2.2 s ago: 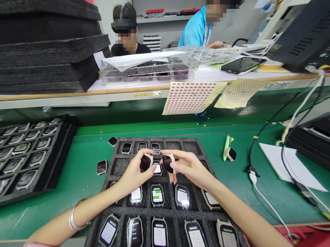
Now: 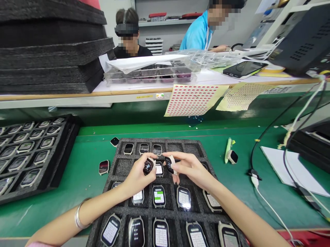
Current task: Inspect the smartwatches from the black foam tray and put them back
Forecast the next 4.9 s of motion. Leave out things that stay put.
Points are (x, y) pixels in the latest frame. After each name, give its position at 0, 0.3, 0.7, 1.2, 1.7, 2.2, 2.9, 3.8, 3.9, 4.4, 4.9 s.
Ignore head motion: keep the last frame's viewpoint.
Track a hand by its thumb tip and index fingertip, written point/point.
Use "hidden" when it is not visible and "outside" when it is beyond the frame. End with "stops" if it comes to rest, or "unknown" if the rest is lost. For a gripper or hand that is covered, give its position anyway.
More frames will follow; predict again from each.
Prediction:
silver square smartwatch: (148, 166) (149, 165) (149, 165) (148, 165) (150, 162) (153, 164) (153, 166) (143, 168) (143, 175) (140, 164) (139, 168)
silver square smartwatch: (170, 165) (170, 165) (171, 165) (172, 164) (173, 159) (173, 162) (179, 169) (179, 180) stops
silver square smartwatch: (157, 149) (157, 149) (157, 149) (157, 149) (157, 149) (157, 149) (157, 149) (157, 155) (156, 163) (154, 158) (154, 163)
left hand: (154, 168)/(157, 158) (155, 167)/(157, 155) (154, 168)/(157, 157) (153, 168)/(156, 157) (153, 163)/(155, 151) (154, 168)/(158, 153) (158, 166)/(159, 158) (150, 176)/(148, 161) (151, 183)/(149, 165) (148, 166)/(146, 156) (145, 170)/(145, 161)
right hand: (171, 165)/(162, 154) (172, 165)/(162, 153) (172, 164)/(163, 153) (173, 165)/(164, 152) (174, 159)/(167, 150) (174, 162)/(166, 147) (179, 178)/(172, 161) (155, 160)/(154, 157) (155, 163)/(154, 162) (157, 157)/(149, 146) (160, 163)/(149, 153)

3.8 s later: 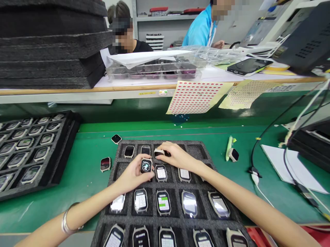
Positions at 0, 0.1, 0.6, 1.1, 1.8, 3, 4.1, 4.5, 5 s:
silver square smartwatch: (146, 166) (146, 173) (143, 162) (142, 166) (143, 168) (141, 168) (144, 163) (145, 164) (142, 161)
silver square smartwatch: (160, 152) (159, 160) (158, 156) (159, 161) (161, 163) (161, 163) (163, 161) (164, 161) (164, 155)
left hand: (153, 174)/(151, 159) (154, 180)/(152, 162) (151, 164)/(148, 154) (148, 167)/(148, 158) (148, 171)/(150, 161) (147, 170)/(148, 161) (144, 165)/(147, 152) (146, 167)/(148, 153) (145, 165)/(146, 149)
right hand: (158, 157)/(157, 155) (157, 161)/(157, 160) (160, 155)/(152, 144) (164, 161)/(153, 150) (163, 166)/(154, 156) (164, 166)/(155, 156) (164, 163)/(156, 147) (163, 162)/(156, 148) (162, 164)/(159, 148)

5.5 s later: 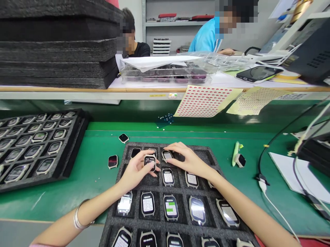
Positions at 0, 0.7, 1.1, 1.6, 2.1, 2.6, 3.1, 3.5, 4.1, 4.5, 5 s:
silver square smartwatch: (150, 163) (138, 153) (143, 159) (142, 159) (141, 160) (142, 163) (143, 163) (142, 161) (141, 161) (140, 160) (144, 156)
silver square smartwatch: (153, 151) (155, 152) (170, 143) (161, 149) (163, 154) (163, 156) (163, 157) (162, 156) (162, 156) (161, 157) (163, 154)
left hand: (155, 162)/(155, 152) (144, 154)/(142, 144) (151, 161)/(148, 149) (150, 160)/(148, 150) (151, 159)/(148, 150) (150, 165)/(151, 155) (149, 165)/(151, 155) (149, 164)/(150, 154) (148, 164)/(149, 155) (149, 161)/(147, 150) (144, 156)/(148, 146)
right hand: (167, 160)/(163, 150) (149, 155)/(152, 153) (166, 140)/(167, 139) (161, 150)/(155, 138) (166, 155)/(155, 144) (168, 154)/(156, 145) (166, 155)/(155, 146) (165, 156)/(154, 145) (164, 156)/(154, 145) (164, 156)/(154, 146) (164, 155)/(155, 143)

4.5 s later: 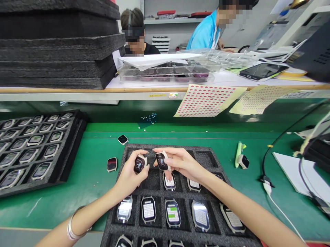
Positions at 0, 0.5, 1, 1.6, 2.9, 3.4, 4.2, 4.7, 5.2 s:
silver square smartwatch: (140, 164) (144, 160) (145, 162) (140, 155) (136, 156) (140, 162) (139, 164) stops
silver square smartwatch: (162, 161) (163, 158) (164, 158) (162, 154) (154, 154) stops
silver square smartwatch: hidden hidden hidden hidden (160, 150) (166, 161) stops
left hand: (148, 165)/(147, 153) (144, 160)/(148, 149) (146, 161)/(149, 151) (142, 156)/(143, 145) (140, 153)/(141, 144) (149, 163)/(147, 152) (145, 167)/(148, 156) stops
right hand: (165, 160)/(153, 149) (164, 159)/(155, 145) (164, 158)/(155, 145) (159, 164)/(156, 144) (159, 151)/(155, 140) (170, 161)/(158, 150) (168, 163)/(156, 152) (169, 161)/(158, 151) (169, 161)/(158, 150)

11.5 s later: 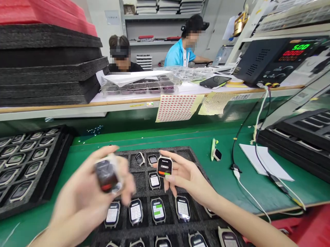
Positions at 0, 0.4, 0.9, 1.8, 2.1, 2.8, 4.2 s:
silver square smartwatch: (107, 174) (146, 176) (144, 172) (142, 172) (142, 169) (125, 163) hidden
silver square smartwatch: (153, 160) (153, 160) (153, 160) (153, 160) (153, 160) (153, 160) (160, 143)
silver square smartwatch: (164, 167) (169, 168) (170, 170) (170, 173) (168, 172) (167, 157) (167, 159)
left hand: (110, 192)/(117, 155) (152, 189)/(154, 161) (149, 172)/(152, 156) (150, 170)/(152, 156) (151, 178)/(149, 152) (131, 169)/(131, 152) (143, 160)/(141, 148)
right hand: (166, 175)/(160, 150) (167, 168)/(162, 154) (171, 172)/(164, 153) (172, 169)/(163, 156) (167, 180)/(162, 155) (168, 162)/(163, 150) (161, 144)/(153, 142)

